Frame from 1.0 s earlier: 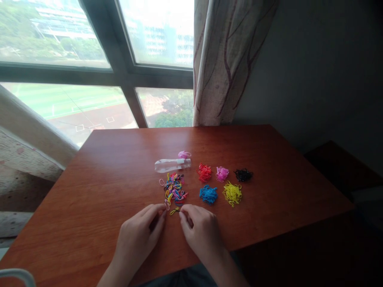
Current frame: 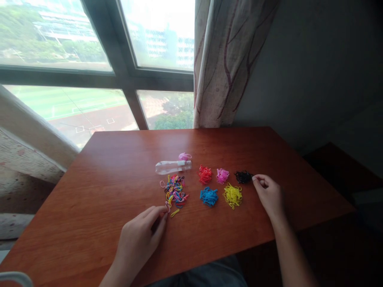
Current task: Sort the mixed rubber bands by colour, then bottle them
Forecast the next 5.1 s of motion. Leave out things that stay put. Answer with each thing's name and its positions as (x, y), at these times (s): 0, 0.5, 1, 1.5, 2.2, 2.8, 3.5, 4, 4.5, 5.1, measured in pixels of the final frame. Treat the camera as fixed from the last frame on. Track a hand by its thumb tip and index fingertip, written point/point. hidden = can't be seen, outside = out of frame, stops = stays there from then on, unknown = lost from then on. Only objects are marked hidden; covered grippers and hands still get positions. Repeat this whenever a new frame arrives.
yellow rubber band: (175, 213) (175, 213) (175, 213) (229, 190) hidden hidden hidden hidden hidden hidden
left hand: (164, 216)/(168, 213) (168, 219)/(170, 216) (168, 218)/(170, 216) (225, 202)/(223, 203) (221, 197)/(219, 199) (162, 214)/(163, 211) (165, 213)/(167, 212) stops
right hand: (254, 178)/(253, 180) (214, 208)/(210, 212) (199, 220)/(194, 225) (200, 227)/(194, 227) (200, 224)/(196, 228) (193, 218)/(188, 219) (190, 216)/(184, 219) (190, 216)/(184, 218) (189, 213)/(182, 208) (186, 211)/(182, 214)

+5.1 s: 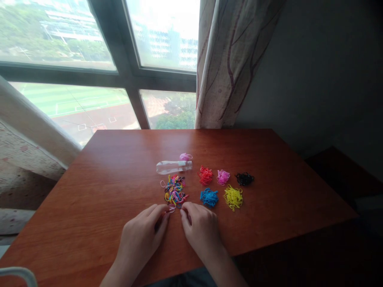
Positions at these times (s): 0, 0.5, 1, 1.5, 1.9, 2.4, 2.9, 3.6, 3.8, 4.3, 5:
red rubber band: hidden hidden hidden (175, 214) (176, 207) (209, 170) hidden hidden hidden hidden hidden
left hand: (167, 214)/(169, 212) (166, 214)/(169, 213) (166, 214)/(169, 212) (168, 217)/(173, 209) (171, 208)/(174, 207) (206, 173)/(204, 175) (173, 188)/(174, 184) (168, 197)/(173, 189) (160, 190)/(163, 183) (166, 201)/(169, 198) (162, 205)/(165, 200)
right hand: (186, 212)/(182, 214) (187, 210)/(182, 207) (187, 211)/(183, 214) (184, 217)/(181, 222) (186, 213)/(182, 215) (185, 213)/(181, 215) (189, 210)/(182, 205) (187, 208)/(183, 195) (188, 209)/(183, 196) (186, 208)/(182, 200) (188, 206)/(184, 202)

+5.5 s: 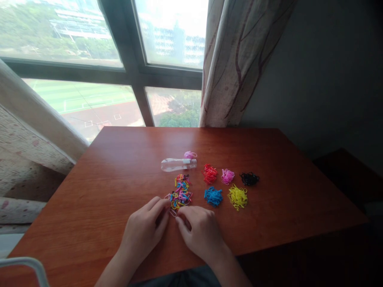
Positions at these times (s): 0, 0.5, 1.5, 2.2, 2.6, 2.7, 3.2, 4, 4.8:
pink rubber band: (174, 213) (172, 214) (229, 174) hidden hidden hidden hidden hidden hidden
left hand: (166, 210)/(170, 208) (166, 208)/(171, 204) (166, 207)/(170, 203) (170, 205)/(174, 201) (177, 199)/(180, 196) (177, 199)/(180, 196) (175, 199)/(177, 199) (185, 198)/(187, 199) (186, 189)/(186, 190)
right hand: (181, 218)/(180, 220) (178, 215)/(177, 220) (234, 175)/(233, 175) (196, 216)/(190, 220) stops

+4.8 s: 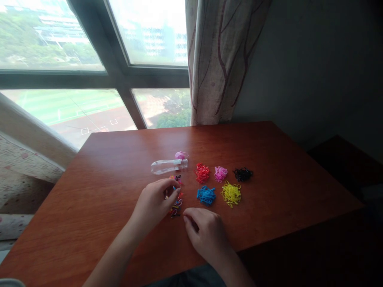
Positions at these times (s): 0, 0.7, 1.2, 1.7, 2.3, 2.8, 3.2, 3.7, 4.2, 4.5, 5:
red rubber band: hidden hidden (181, 185) (206, 169) hidden hidden hidden hidden hidden hidden hidden
black rubber band: hidden hidden hidden (177, 214) (176, 215) (176, 216) (207, 204) (248, 174) hidden hidden hidden
left hand: (177, 191)/(177, 192) (170, 203)/(171, 205) (180, 187)/(181, 189) (202, 169)/(204, 171) (165, 200)/(169, 199) (164, 215)/(170, 212) (163, 216)/(170, 214) (164, 216)/(170, 214) (165, 216)/(171, 213) (164, 216)/(171, 213) (168, 225)/(172, 220)
right hand: (189, 218)/(184, 221) (185, 220)/(175, 203) (185, 220)/(176, 208) (187, 218)/(178, 212) (186, 218)/(180, 218) (184, 217)/(179, 220) (213, 207)/(210, 206) (252, 173)/(253, 175) (254, 174)/(254, 175) (242, 182)/(241, 182) (189, 222)/(183, 225)

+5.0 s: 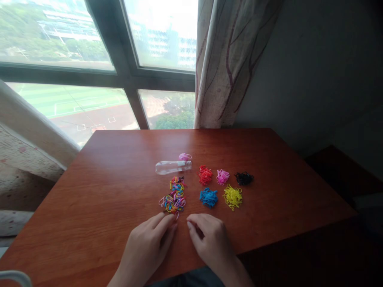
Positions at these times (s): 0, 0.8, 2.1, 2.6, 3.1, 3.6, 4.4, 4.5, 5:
pink rubber band: (177, 215) (177, 216) (225, 171) hidden hidden hidden hidden hidden hidden
left hand: (172, 225)/(175, 220) (171, 221)/(176, 219) (221, 175)/(220, 175) (180, 196)/(182, 196) (162, 209)/(164, 208) (164, 212)/(167, 211) stops
right hand: (192, 223)/(187, 226) (192, 223)/(186, 225) (192, 223)/(187, 226) (192, 223)/(187, 228) (191, 218)/(185, 218) (182, 210)/(178, 208) (183, 210)/(179, 213) stops

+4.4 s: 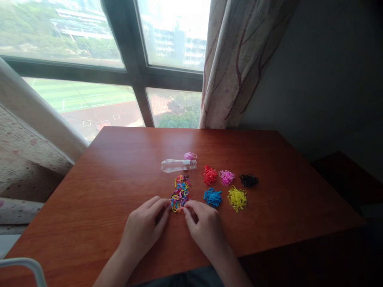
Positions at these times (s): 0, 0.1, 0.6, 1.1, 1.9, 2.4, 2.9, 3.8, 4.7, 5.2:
yellow rubber band: hidden hidden hidden hidden (174, 207) (173, 209) (214, 198) hidden hidden hidden
red rubber band: hidden hidden hidden hidden hidden hidden hidden (180, 210) (196, 192) (212, 171)
left hand: (168, 209)/(171, 208) (168, 209)/(171, 208) (168, 209)/(171, 208) (169, 209)/(171, 208) (168, 209)/(171, 208) (168, 209)/(171, 208) (169, 209)/(171, 207) (174, 214)/(177, 211) (190, 192)/(191, 194) (207, 173)/(209, 174)
right hand: (187, 208)/(184, 210) (188, 209)/(184, 210) (188, 210)/(183, 210) (187, 211)/(183, 211) (180, 212)/(175, 213) (179, 213)/(174, 216) (218, 205)/(215, 205) (205, 213)/(200, 215) (201, 215)/(196, 219) (201, 216)/(195, 217)

